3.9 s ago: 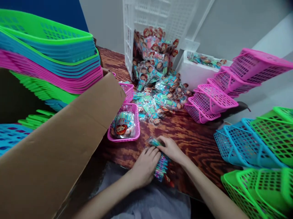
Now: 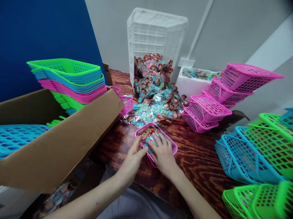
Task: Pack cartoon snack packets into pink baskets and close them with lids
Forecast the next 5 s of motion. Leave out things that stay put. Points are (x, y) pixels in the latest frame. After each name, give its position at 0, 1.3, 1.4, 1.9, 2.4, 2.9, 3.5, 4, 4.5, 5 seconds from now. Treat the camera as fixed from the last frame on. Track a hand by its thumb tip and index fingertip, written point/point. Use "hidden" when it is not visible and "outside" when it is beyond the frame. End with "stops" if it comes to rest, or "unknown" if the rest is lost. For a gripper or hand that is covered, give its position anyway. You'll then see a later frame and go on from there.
pink plastic basket: (157, 144) (153, 148) (154, 148) (152, 148) (154, 152) (156, 154) (169, 157) (197, 152) stops
stack of cartoon snack packets: (152, 140) (157, 147) (158, 147) (155, 147) (154, 150) (153, 151) (167, 153) (196, 147) (199, 153) (199, 153)
stack of cartoon snack packets: hidden hidden hidden hidden hidden hidden hidden hidden (143, 135) (135, 147)
right hand: (152, 150)/(148, 141) (168, 144)/(168, 146) (170, 140)/(169, 142) (162, 145)/(152, 141) (162, 149)/(156, 142) (150, 163)/(148, 148) (162, 166)/(156, 153) (186, 146)/(183, 140) (151, 136)/(150, 133) (146, 154)/(143, 152)

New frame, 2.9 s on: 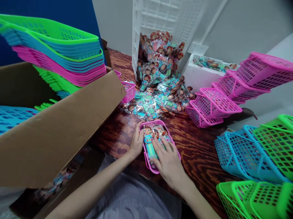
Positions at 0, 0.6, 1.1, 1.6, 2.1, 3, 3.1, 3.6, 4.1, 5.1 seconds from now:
pink plastic basket: (159, 147) (172, 150) (200, 149) stops
stack of cartoon snack packets: (156, 144) (169, 147) (200, 143) (203, 149) stops
stack of cartoon snack packets: hidden hidden hidden (144, 126) (136, 138) (140, 144) (140, 144) (146, 152) (145, 153) (136, 157)
cartoon snack packet: hidden hidden hidden hidden hidden hidden hidden hidden (146, 118) (142, 147)
left hand: (142, 130)/(143, 122) (155, 131)/(157, 124) (145, 115)/(149, 114) (143, 125)/(143, 121) (132, 129)/(129, 128) (143, 138)/(142, 141) (139, 136)/(142, 141) (136, 153)/(143, 152) (138, 154)/(142, 153) (130, 158)/(137, 156)
right hand: (153, 156)/(151, 140) (164, 159)/(158, 146) (191, 141)/(187, 135) (153, 128)/(151, 124) (147, 145)/(144, 143) (150, 145)/(146, 143) (149, 146)/(144, 142) (145, 136)/(142, 130) (143, 116)/(148, 115) (149, 157)/(145, 150)

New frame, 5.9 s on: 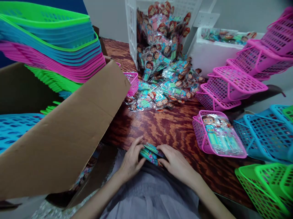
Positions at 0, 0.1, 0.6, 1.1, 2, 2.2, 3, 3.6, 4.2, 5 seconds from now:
stack of cartoon snack packets: (150, 155) (151, 155) (152, 155) (158, 154) (156, 154) (158, 152) (158, 156) (149, 146) (151, 142) (153, 144)
cartoon snack packet: hidden hidden hidden hidden (149, 103) (139, 116) (134, 118) hidden hidden hidden
cartoon snack packet: hidden hidden hidden hidden hidden hidden hidden hidden (142, 96) (156, 130)
left hand: (142, 156)/(145, 149) (142, 157)/(145, 150) (144, 155)/(145, 140) (150, 154)/(154, 153) (150, 156)/(153, 154) (151, 154)/(154, 153) (150, 156)/(157, 151) (142, 145)/(147, 143) (145, 147)/(149, 142) (143, 148)/(152, 142)
right hand: (161, 159)/(155, 151) (162, 160)/(155, 149) (162, 161)/(154, 147) (158, 132)/(155, 132) (149, 109)/(150, 110) (139, 119)/(141, 119) (134, 119)/(134, 118) (148, 136)/(141, 118) (141, 100)/(145, 95) (162, 130)/(159, 131)

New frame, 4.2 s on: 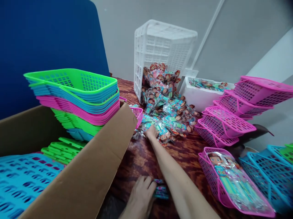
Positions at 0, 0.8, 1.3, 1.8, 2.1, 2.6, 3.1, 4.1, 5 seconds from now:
stack of cartoon snack packets: (159, 190) (163, 194) (160, 193) (187, 194) (227, 181) (243, 174) (262, 189) outside (229, 174)
cartoon snack packet: (146, 129) (164, 171) hidden hidden hidden hidden hidden hidden hidden
left hand: (152, 197)/(157, 190) (151, 201)/(161, 192) (153, 195)/(159, 178) (186, 203)/(178, 188) (242, 191)/(218, 178) (261, 178)/(240, 171) (272, 207)/(262, 187) outside (220, 161)/(213, 142)
right hand: (145, 134)/(148, 128) (170, 172)/(166, 173) (164, 189)/(159, 185) (223, 196)/(217, 173) (251, 199)/(236, 173) (251, 169)/(234, 159) outside outside (236, 170)/(236, 159)

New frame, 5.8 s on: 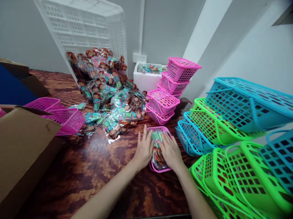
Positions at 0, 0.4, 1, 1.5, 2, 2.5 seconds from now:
left hand: (153, 141)/(154, 131) (150, 145)/(150, 135) (153, 142)/(153, 132) (153, 146)/(158, 140) (148, 145)/(155, 137) (155, 152)/(154, 151)
right hand: (158, 142)/(161, 134) (169, 141)/(168, 133) (164, 143)/(166, 133) (161, 143)/(160, 135) (164, 143)/(163, 135) (158, 143)/(157, 134)

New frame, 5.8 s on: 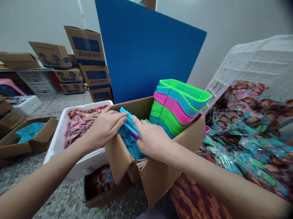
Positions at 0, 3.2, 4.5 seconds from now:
pink perforated lid: (135, 136) outside outside
left hand: (128, 119)/(131, 116) outside outside

